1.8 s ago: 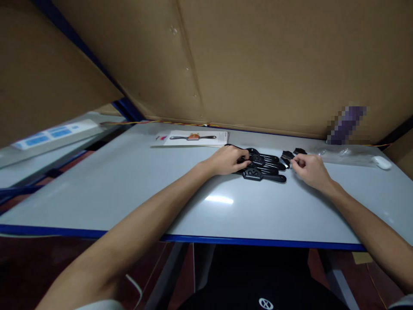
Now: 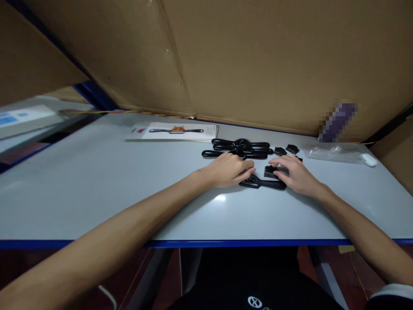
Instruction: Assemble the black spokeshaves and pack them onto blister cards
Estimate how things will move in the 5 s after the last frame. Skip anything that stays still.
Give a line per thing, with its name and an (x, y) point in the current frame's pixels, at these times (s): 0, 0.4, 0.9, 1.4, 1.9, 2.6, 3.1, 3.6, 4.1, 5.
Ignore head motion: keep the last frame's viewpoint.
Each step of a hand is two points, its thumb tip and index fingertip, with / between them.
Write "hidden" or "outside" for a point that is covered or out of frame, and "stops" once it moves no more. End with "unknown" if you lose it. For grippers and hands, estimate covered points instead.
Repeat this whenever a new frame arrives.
black spokeshave body: (250, 181) (251, 181) (257, 189) (258, 189) (259, 189) (260, 188) (261, 184) stops
slotted steel blade: (270, 171) (271, 172) (269, 177) (272, 179) (261, 178) (259, 181) (262, 179) stops
black blade clamp cap: hidden (271, 161) (271, 161) (271, 161) (271, 161) (271, 161) (271, 161) (271, 163) (277, 169) (280, 170)
left hand: (252, 170)/(244, 175) (246, 168)/(240, 171) (252, 175)/(244, 179) (252, 176)/(245, 180) (251, 175)/(247, 179) (254, 170)/(250, 177) (257, 173)/(255, 174) (256, 183)/(260, 174) (258, 182)/(264, 174) (258, 180)/(265, 173)
right hand: (275, 171)/(267, 167) (278, 168)/(269, 168) (270, 184)/(270, 176) (272, 187)/(274, 176) (266, 181)/(267, 181) (261, 184)/(262, 181) (270, 169)/(267, 174) (273, 169)/(267, 169) (279, 172)/(271, 171) (278, 172)/(282, 169)

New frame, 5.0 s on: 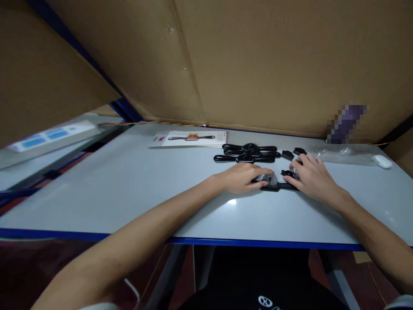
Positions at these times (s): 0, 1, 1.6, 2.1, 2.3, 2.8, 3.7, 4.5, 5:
black blade clamp cap: (288, 173) (271, 181) (271, 181) (270, 182) (271, 182) (269, 182) (267, 181) stops
small silver thumbscrew: hidden hidden hidden (292, 168) (291, 170) (275, 181) (270, 182) stops
left hand: (266, 183)/(273, 175) (266, 177)/(267, 179) (266, 184)/(268, 178) (266, 184)/(269, 178) (266, 184)/(272, 176) (266, 184)/(268, 180) (266, 185)/(266, 180) (265, 180)/(262, 181) (264, 174)/(261, 180)
right hand: (285, 175)/(290, 172) (274, 180)/(269, 180) (280, 176)/(274, 171) (294, 171)/(296, 174) (291, 172)/(292, 173) (275, 183)/(271, 185) (273, 180)/(269, 184) (273, 181)/(270, 184) (273, 181)/(267, 183)

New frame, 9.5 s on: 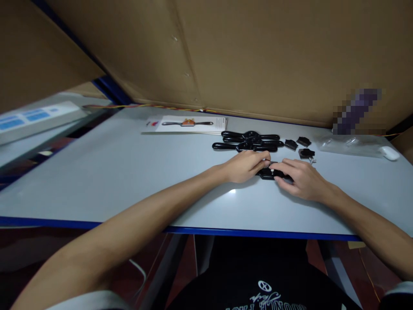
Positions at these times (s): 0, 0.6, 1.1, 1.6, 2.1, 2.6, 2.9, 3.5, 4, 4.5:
left hand: (268, 162)/(266, 167) (268, 162)/(265, 167) (268, 162)/(265, 168) (267, 162)/(266, 167) (267, 161)/(265, 167) (267, 160)/(265, 166) (267, 165)/(266, 168) (263, 165)/(260, 169) (266, 168)/(261, 171) (271, 173)/(263, 162)
right hand: (278, 177)/(268, 170) (278, 172)/(268, 169) (277, 173)/(268, 167) (278, 178)/(278, 179) (276, 174)/(269, 170) (272, 172)/(271, 172) (274, 174)/(273, 169) (285, 169)/(277, 165) (277, 175)/(270, 169) (276, 167)/(276, 168)

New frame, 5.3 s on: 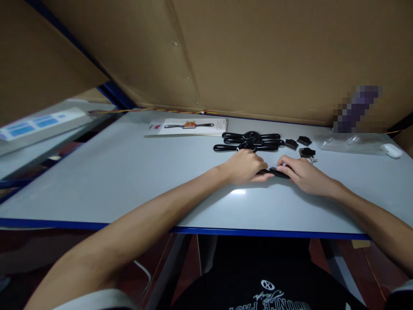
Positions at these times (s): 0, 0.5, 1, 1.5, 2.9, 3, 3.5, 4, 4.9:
left hand: (273, 175)/(256, 174) (273, 177)/(256, 175) (273, 178)/(257, 176) (270, 167)/(257, 175) (271, 164)/(255, 172) (271, 165)/(255, 172) (270, 164)/(252, 169) (270, 166)/(252, 167) (265, 177)/(258, 173)
right hand: (277, 167)/(280, 173) (277, 168)/(288, 177) (277, 168)/(287, 178) (278, 168)/(285, 175) (284, 179)/(287, 174) (282, 179)/(285, 174) (280, 175)/(271, 163) (279, 177)/(272, 159) (274, 171)/(283, 175)

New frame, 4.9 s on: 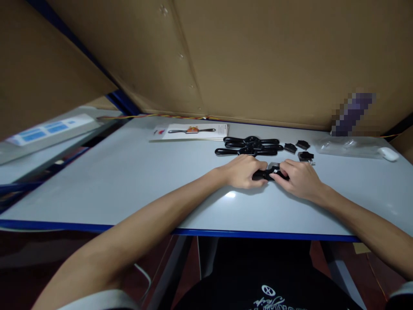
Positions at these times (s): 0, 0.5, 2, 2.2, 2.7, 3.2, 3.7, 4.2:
black spokeshave body: (270, 174) (272, 173) (274, 175) (275, 175) (275, 176) (273, 175) (275, 169) (276, 130)
left hand: (264, 180)/(258, 177) (269, 178)/(262, 173) (271, 180)/(268, 172) (270, 179)/(269, 173) (269, 181)/(266, 177) (267, 180)/(259, 177) (274, 177)/(264, 171) (242, 139)/(236, 144)
right hand: (273, 174)/(282, 178) (274, 170)/(282, 177) (283, 174)/(273, 171) (284, 174)/(272, 171) (282, 175)/(271, 173) (276, 175)/(277, 175) (276, 168)/(283, 172) (274, 125)/(277, 129)

